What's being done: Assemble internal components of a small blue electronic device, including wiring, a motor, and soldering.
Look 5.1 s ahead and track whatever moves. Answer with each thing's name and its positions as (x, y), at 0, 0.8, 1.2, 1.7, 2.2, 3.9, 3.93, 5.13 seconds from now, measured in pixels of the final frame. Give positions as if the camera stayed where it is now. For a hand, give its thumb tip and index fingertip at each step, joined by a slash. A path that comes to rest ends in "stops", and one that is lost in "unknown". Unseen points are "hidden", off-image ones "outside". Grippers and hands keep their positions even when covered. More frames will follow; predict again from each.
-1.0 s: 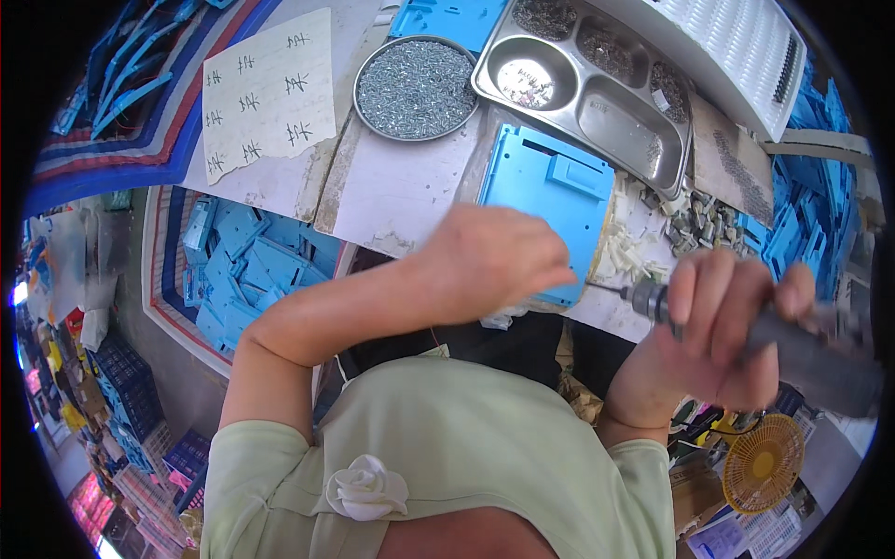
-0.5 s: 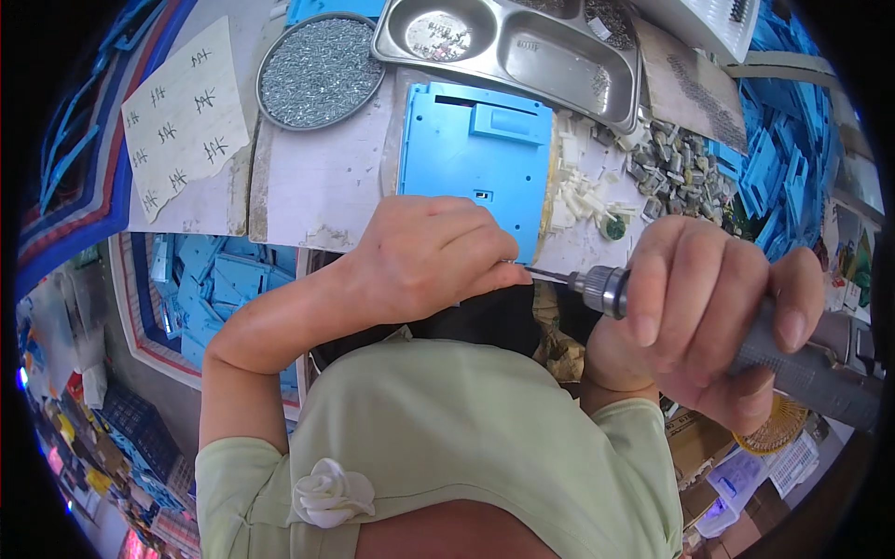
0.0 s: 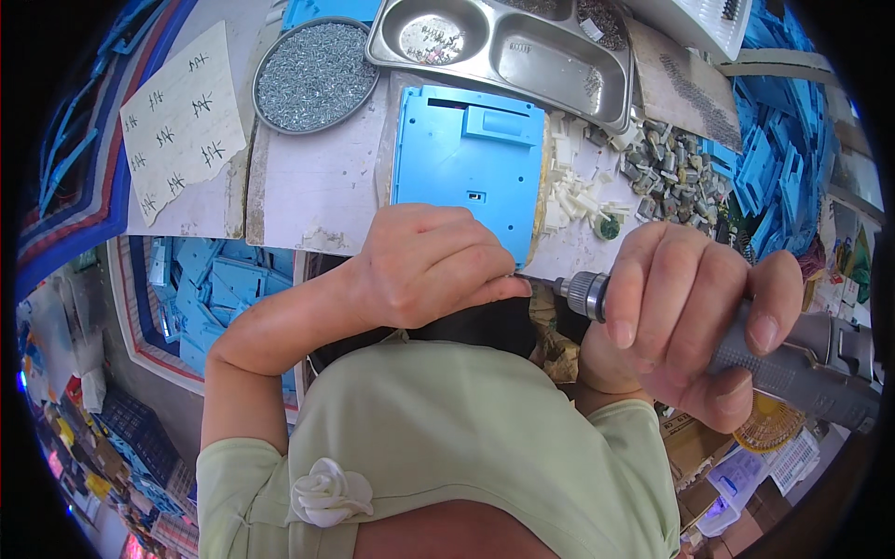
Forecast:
gray electric screwdriver: (741, 345) (690, 351) (692, 339) (676, 230) (674, 98) outside outside (439, 41)
left hand: (512, 287)/(501, 264) (475, 222)/(449, 214) (472, 227)/(459, 217) (474, 233)/(461, 222) (473, 237)/(466, 225) (325, 78)/(311, 89) (328, 80)/(313, 92) (404, 155)/(394, 149)
right hand: (726, 414)/(769, 331) (590, 339)/(624, 297) (565, 330)/(603, 312) (571, 228)/(600, 210) (591, 74)/(609, 78) (415, 12)/outside (410, 18)/outside (441, 74)/(399, 11)

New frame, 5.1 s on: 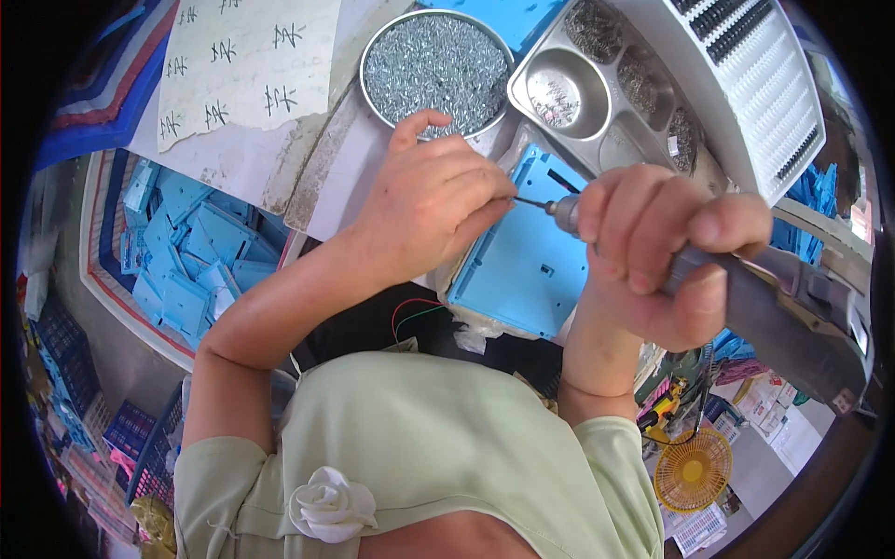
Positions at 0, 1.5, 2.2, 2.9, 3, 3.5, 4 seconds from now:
gray electric screwdriver: (727, 291) (673, 421) (605, 411) (722, 343) (724, 340) (726, 337) (717, 411)
left hand: (501, 205)/(499, 198) (472, 272)/(483, 262) (447, 235)/(430, 229) (524, 283)/(553, 260) (526, 284)/(551, 261) unknown
right hand: (712, 305)/(709, 220) (650, 434)/(651, 369) (480, 389)/(513, 351) (701, 311)/(705, 297) (689, 302)/(690, 292) (695, 297)/(699, 279) (698, 393)/(706, 358)

